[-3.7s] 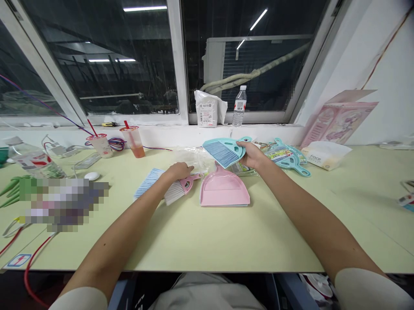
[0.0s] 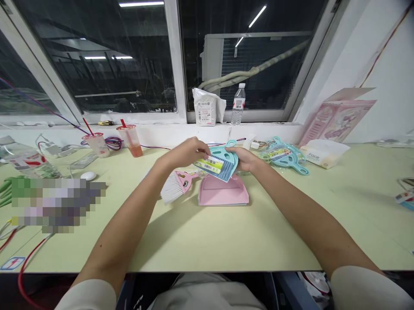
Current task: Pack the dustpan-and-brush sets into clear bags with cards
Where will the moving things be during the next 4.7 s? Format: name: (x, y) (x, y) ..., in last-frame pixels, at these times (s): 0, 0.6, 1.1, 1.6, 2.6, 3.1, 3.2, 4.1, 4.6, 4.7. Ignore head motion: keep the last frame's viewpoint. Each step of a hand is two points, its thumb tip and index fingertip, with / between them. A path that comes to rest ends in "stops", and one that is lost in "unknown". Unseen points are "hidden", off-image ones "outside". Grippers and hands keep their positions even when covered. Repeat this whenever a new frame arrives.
teal dustpan-and-brush set: (221, 162) (221, 161) (223, 159) (210, 156) (186, 160) (183, 162) (183, 162) (188, 162) (190, 161) (192, 162)
yellow-green printed card: (210, 164) (217, 161) (221, 161) (203, 155) (180, 159) (178, 162) (178, 162) (182, 162) (185, 163) (187, 162)
clear plastic bag: hidden hidden (250, 168) (247, 166) (244, 163) (243, 163) (243, 162) (233, 159) (229, 160) (228, 159)
left hand: (205, 155)/(209, 158) (214, 154)/(215, 151) (210, 165)/(224, 167) (189, 153)/(191, 153) (171, 160)/(174, 157) (169, 163)/(171, 158) (169, 165)/(171, 159) (173, 166)/(175, 162) stops
right hand: (224, 150)/(221, 151) (222, 150)/(217, 150) (225, 148)/(221, 149) (220, 149)/(217, 148) (232, 161)/(239, 162) (233, 164)/(241, 159) (235, 161)/(242, 157) (238, 149)/(240, 147) (233, 150)/(233, 150) (232, 151)/(231, 151)

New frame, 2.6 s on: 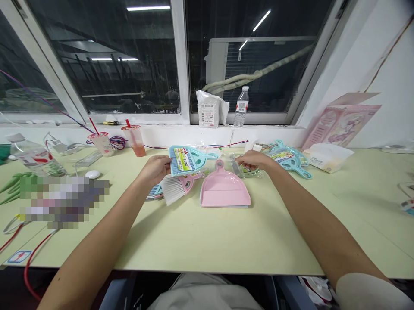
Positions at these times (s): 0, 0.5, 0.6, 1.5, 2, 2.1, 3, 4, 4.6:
teal dustpan-and-brush set: (188, 160) (185, 163) (186, 163) (190, 162) (192, 162) (194, 163) (202, 162) (207, 162) (209, 149)
yellow-green printed card: (182, 159) (180, 163) (181, 163) (185, 163) (187, 163) (189, 163) (194, 162) (200, 161) (203, 148)
clear plastic bag: (246, 165) (245, 165) (245, 164) (235, 160) (231, 162) (230, 161) (219, 164) (203, 164) (204, 149)
left hand: (174, 160)/(177, 158) (172, 164)/(174, 158) (172, 165)/(174, 160) (176, 166)/(178, 163) (177, 166)/(179, 163) (178, 166)/(180, 163) (184, 161)/(189, 160) (184, 162)/(182, 164) (168, 148)/(175, 154)
right hand: (234, 163)/(241, 163) (235, 166)/(243, 161) (237, 163)/(244, 159) (241, 151)/(242, 149) (235, 152)/(236, 152) (234, 153)/(234, 152) (223, 159)/(219, 155) (229, 156)/(225, 158) (232, 153)/(227, 150)

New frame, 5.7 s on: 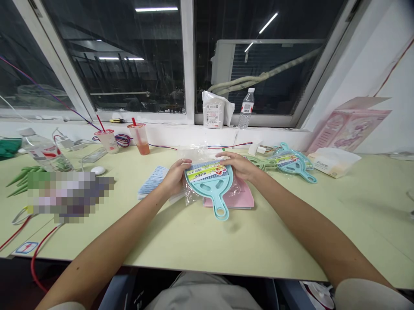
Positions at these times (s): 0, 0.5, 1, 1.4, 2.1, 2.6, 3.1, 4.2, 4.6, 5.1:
teal dustpan-and-brush set: (211, 181) (210, 178) (211, 176) (212, 177) (222, 175) (224, 177) (223, 174) (220, 174) stops
yellow-green printed card: (206, 173) (206, 169) (207, 167) (208, 168) (217, 167) (218, 169) (217, 164) (215, 167) stops
clear plastic bag: (207, 179) (207, 176) (209, 174) (209, 175) (218, 173) (221, 176) (219, 172) stops
left hand: (193, 166)/(191, 162) (191, 158)/(189, 159) (190, 159)/(189, 161) (189, 164)/(191, 161) (192, 171)/(194, 168) (192, 172)/(192, 169) (188, 161)/(184, 156) (198, 164)/(197, 160) stops
right hand: (219, 164)/(216, 156) (222, 162)/(221, 158) (223, 157)/(224, 157) (223, 163)/(224, 158) (228, 161)/(228, 155) (229, 161)/(228, 155) (229, 157)/(232, 151) (230, 150)/(234, 150) (230, 154)/(231, 158) (230, 154)/(232, 161)

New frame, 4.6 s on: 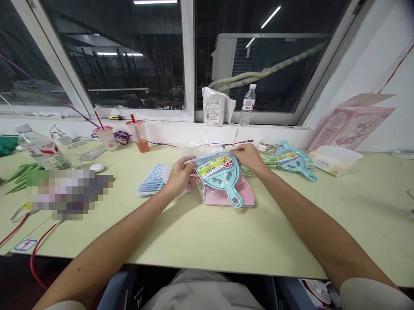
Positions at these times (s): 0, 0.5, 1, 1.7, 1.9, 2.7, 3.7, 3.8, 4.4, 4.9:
teal dustpan-and-brush set: (219, 172) (220, 171) (220, 170) (219, 180) (219, 181) (218, 177) (209, 154) (211, 154) (253, 160) (255, 160)
yellow-green printed card: (214, 165) (214, 164) (215, 163) (205, 173) (207, 175) (211, 169) (201, 150) (202, 151) (244, 160) (247, 160)
clear plastic bag: (217, 171) (218, 170) (218, 169) (216, 178) (217, 180) (217, 176) (206, 154) (208, 154) (249, 161) (251, 161)
left hand: (197, 161)/(197, 158) (197, 161)/(196, 157) (198, 160)/(200, 163) (203, 165)/(201, 171) (205, 167)/(202, 172) (198, 162)/(195, 169) (187, 157)/(185, 159) (190, 157)/(187, 159) (205, 179)/(210, 179) (204, 177)/(208, 179)
right hand: (230, 151)/(232, 155) (231, 152)/(232, 159) (234, 151)/(235, 159) (213, 172)/(197, 167) (213, 171)/(198, 169) (227, 160)/(217, 166) (218, 171)/(229, 170) (224, 168)/(231, 169) (265, 160)/(260, 155) (269, 162)/(263, 158)

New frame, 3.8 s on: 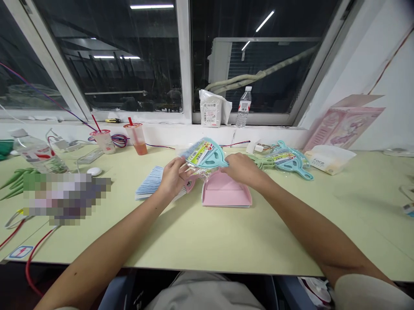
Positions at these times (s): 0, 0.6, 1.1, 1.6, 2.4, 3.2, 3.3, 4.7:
teal dustpan-and-brush set: (208, 156) (249, 161) (251, 160) (249, 168) stops
pink dustpan: (226, 189) (226, 189) (226, 189) (226, 189) (227, 186) (224, 165) (225, 165) (206, 187)
pink brush with white bristles: (186, 186) (186, 186) (186, 186) (184, 185) (183, 188) (186, 192) (189, 192) (202, 187)
yellow-green printed card: (200, 153) (241, 161) stops
clear plastic bag: (204, 156) (247, 162) (249, 161) (248, 170) stops
left hand: (188, 159)/(185, 161) (203, 180)/(208, 180) (202, 179)/(206, 181) (190, 174)/(192, 177) (188, 182)/(194, 175) (189, 176)/(194, 169) (190, 174)/(196, 167) (201, 170)/(196, 176)
right hand: (222, 169)/(229, 170) (262, 161)/(257, 156) (266, 162)/(261, 158) (262, 153)/(254, 147) (233, 173)/(238, 172) (237, 158)/(237, 158) (237, 157)/(238, 157) (204, 174)/(206, 173)

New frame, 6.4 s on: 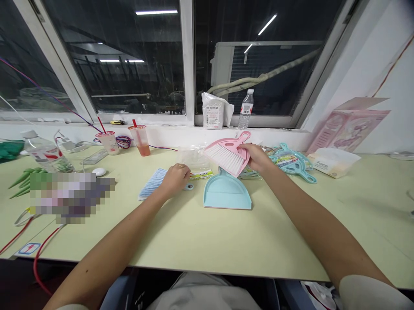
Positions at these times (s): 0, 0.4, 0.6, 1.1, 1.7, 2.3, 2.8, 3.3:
pink dustpan: (227, 153) (222, 163) (222, 164) (222, 164) (224, 163) (225, 163) (225, 163) (216, 170)
pink brush with white bristles: (229, 155) (223, 163) (223, 165) (223, 165) (225, 164) (226, 164) (225, 164) (216, 170)
yellow-green printed card: (202, 175) (202, 175) (202, 175) (200, 176) (196, 171) (194, 170) (194, 164) (208, 171)
left hand: (189, 171)/(192, 175) (193, 180)/(191, 184) (192, 177)/(189, 184) (192, 177)/(190, 182) (181, 164)/(182, 162) (182, 167)/(183, 165) (181, 162)/(181, 161) (190, 161)/(189, 161)
right hand: (237, 147)/(239, 147) (229, 155)/(230, 154) (228, 156)/(229, 155) (228, 157)/(229, 155) (231, 155)/(232, 153) (232, 155)/(232, 153) (231, 156)/(232, 154) (223, 164)/(222, 161)

